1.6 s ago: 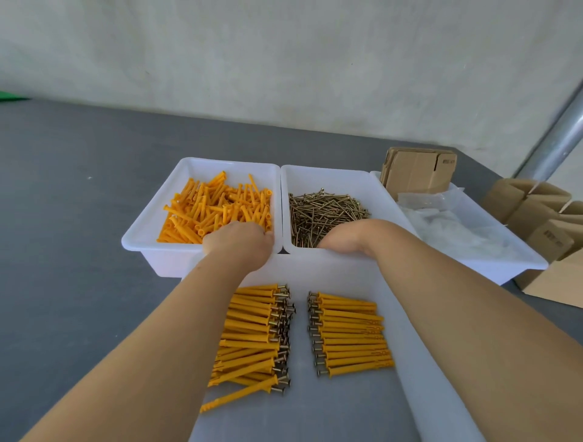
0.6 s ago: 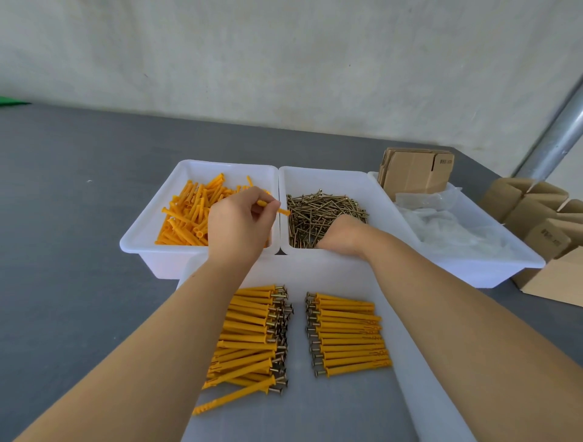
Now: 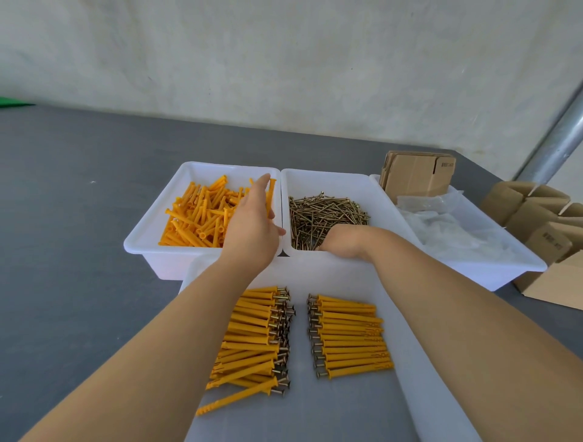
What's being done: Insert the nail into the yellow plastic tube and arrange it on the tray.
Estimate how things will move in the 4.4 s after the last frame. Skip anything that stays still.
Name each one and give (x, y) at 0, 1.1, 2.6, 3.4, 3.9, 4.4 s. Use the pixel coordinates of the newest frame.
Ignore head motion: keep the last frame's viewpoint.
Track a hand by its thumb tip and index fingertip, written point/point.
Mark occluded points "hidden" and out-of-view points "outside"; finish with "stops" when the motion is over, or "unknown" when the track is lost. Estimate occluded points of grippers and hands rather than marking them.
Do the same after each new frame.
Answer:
left hand: (268, 221)/(268, 171) (326, 235)/(333, 252) (342, 294)/(344, 301) (257, 229)/(245, 253) (251, 212)/(246, 219) (275, 206)/(274, 181)
right hand: (319, 249)/(324, 257) (368, 191)/(373, 180) (371, 200)/(356, 200) (327, 244)/(311, 236) (308, 251)/(317, 253) (328, 211)/(327, 208)

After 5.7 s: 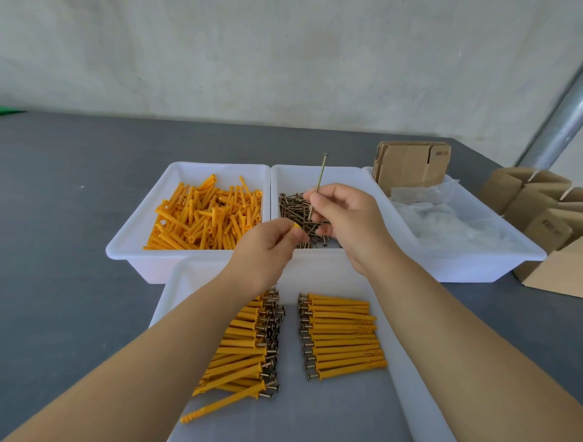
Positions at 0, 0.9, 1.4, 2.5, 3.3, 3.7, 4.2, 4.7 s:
yellow plastic tube: (296, 227) (294, 219) (343, 282) hidden hidden hidden hidden hidden
metal nail: (318, 185) (300, 211) (316, 279) hidden hidden hidden hidden hidden
yellow plastic tube: hidden hidden hidden hidden (256, 201) (266, 195) (294, 269) (302, 291)
metal nail: hidden hidden hidden hidden hidden (308, 236) (341, 217) (348, 230)
left hand: (297, 225)/(308, 241) (297, 219)/(309, 235) (329, 275)/(323, 273) (246, 232)/(239, 252) (249, 205)/(253, 187) (268, 201)/(271, 206) (313, 232)/(318, 247) (325, 248)/(332, 267)
right hand: (314, 197)/(305, 193) (308, 189)/(294, 191) (346, 175)/(323, 184) (313, 243)/(307, 234) (308, 259)/(312, 259) (321, 232)/(316, 234) (354, 190)/(333, 202) (376, 186)/(355, 185)

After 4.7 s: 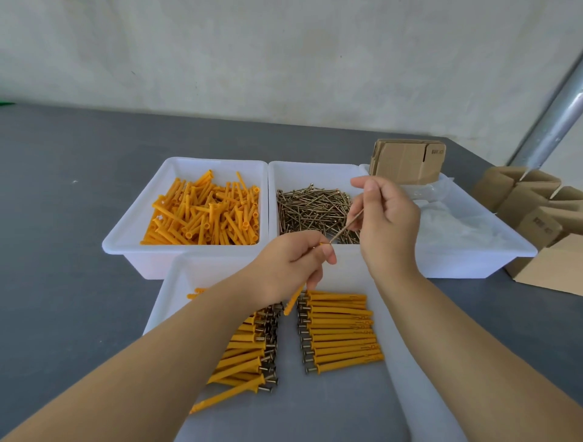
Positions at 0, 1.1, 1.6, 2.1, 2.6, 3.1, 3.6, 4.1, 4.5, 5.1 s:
yellow plastic tube: hidden hidden hidden hidden hidden hidden (245, 217) (276, 206) (280, 209) hidden
metal nail: hidden hidden hidden hidden hidden (326, 211) (339, 206) (331, 203) (323, 208) (311, 215)
left hand: (324, 244)/(330, 262) (326, 290)/(325, 292) (284, 218)/(281, 223) (244, 226)/(241, 249) (246, 225)/(240, 242) (249, 224)/(241, 251) (247, 222)/(244, 207) (269, 209)/(280, 191) (272, 196)/(268, 196) (295, 220)/(308, 221)
right hand: (375, 182)/(354, 181) (359, 192)/(328, 203) (346, 200)/(326, 207) (300, 250)/(302, 251) (315, 223)/(303, 221) (326, 209)/(314, 204) (337, 205)/(326, 197) (333, 194)/(321, 198) (309, 205)/(301, 218) (301, 209)/(292, 218)

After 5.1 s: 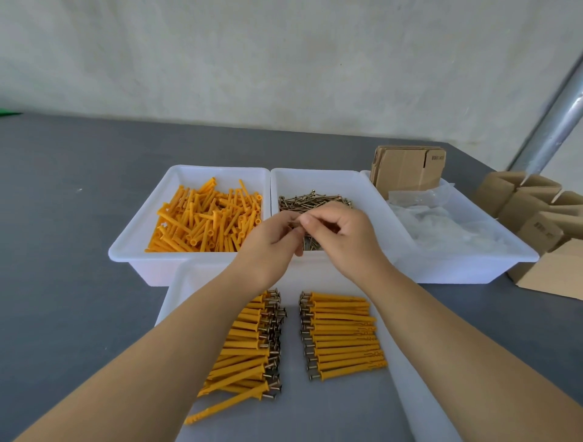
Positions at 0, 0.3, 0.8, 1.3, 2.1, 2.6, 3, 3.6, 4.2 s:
metal nail: (314, 221) (308, 225) (315, 251) (322, 280) hidden hidden hidden hidden hidden
yellow plastic tube: hidden hidden hidden hidden hidden hidden hidden (254, 205) (289, 276)
metal nail: hidden hidden hidden hidden hidden hidden hidden (310, 232) (329, 214)
left hand: (298, 227)/(310, 228) (294, 226)/(301, 243) (312, 239)/(314, 244) (328, 281)/(335, 278) (313, 241)/(310, 242) (230, 236)/(224, 249) (229, 238)/(227, 255) (261, 196)/(263, 185) (309, 235)/(310, 235)
right hand: (304, 216)/(295, 224) (312, 217)/(310, 221) (313, 198)/(292, 184) (370, 190)/(357, 184) (350, 201)/(337, 201) (309, 256)/(307, 253) (305, 251)/(310, 258) (312, 228)/(302, 213) (328, 210)/(342, 187)

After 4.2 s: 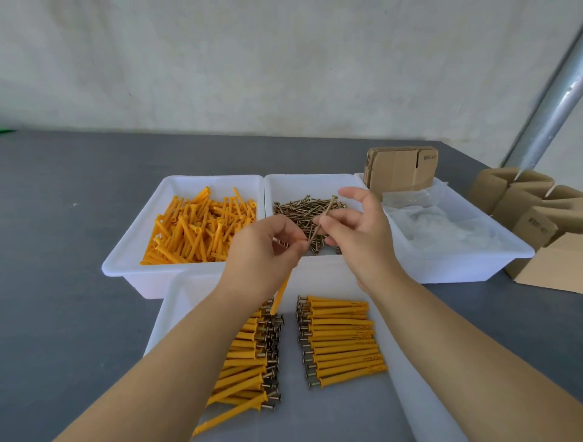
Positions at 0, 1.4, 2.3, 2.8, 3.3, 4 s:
yellow plastic tube: hidden hidden hidden hidden (260, 251) (236, 206)
left hand: (303, 241)/(303, 242) (324, 302)/(326, 305) (234, 243)/(228, 258) (238, 242)/(231, 261) (260, 250)/(254, 253) (238, 214)/(238, 197)
right hand: (320, 215)/(334, 192) (356, 200)/(349, 191) (330, 215)/(314, 209) (303, 264)/(299, 261) (296, 267)/(302, 268) (289, 255)/(280, 255)

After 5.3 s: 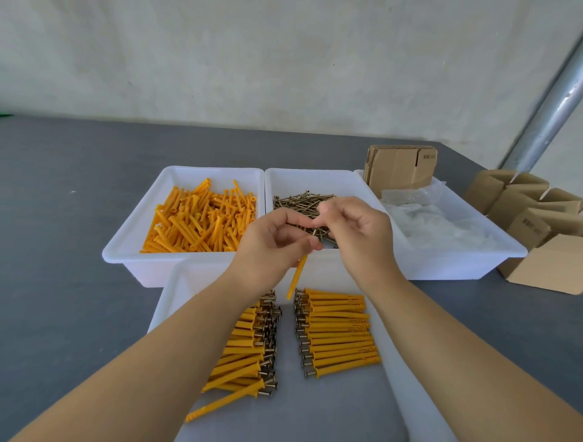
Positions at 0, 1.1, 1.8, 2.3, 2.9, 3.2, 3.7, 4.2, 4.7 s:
yellow plastic tube: hidden hidden hidden hidden hidden hidden (282, 280) (291, 278) (356, 312)
metal nail: hidden hidden hidden hidden hidden (300, 214) (329, 223) (321, 230) (324, 296)
left hand: (314, 238)/(311, 225) (291, 229)/(290, 230) (231, 233)/(227, 241) (229, 236)/(218, 246) (228, 235)/(241, 230) (237, 192)/(230, 190) (306, 252)/(302, 240) (311, 249)/(305, 234) (334, 301)/(337, 301)
right hand: (325, 205)/(315, 214) (344, 208)/(330, 211) (293, 258)/(289, 258) (289, 258)/(290, 263) (294, 241)/(287, 236) (316, 203)/(307, 196) (352, 199)/(356, 194) (328, 213)/(327, 209) (358, 198)/(341, 203)

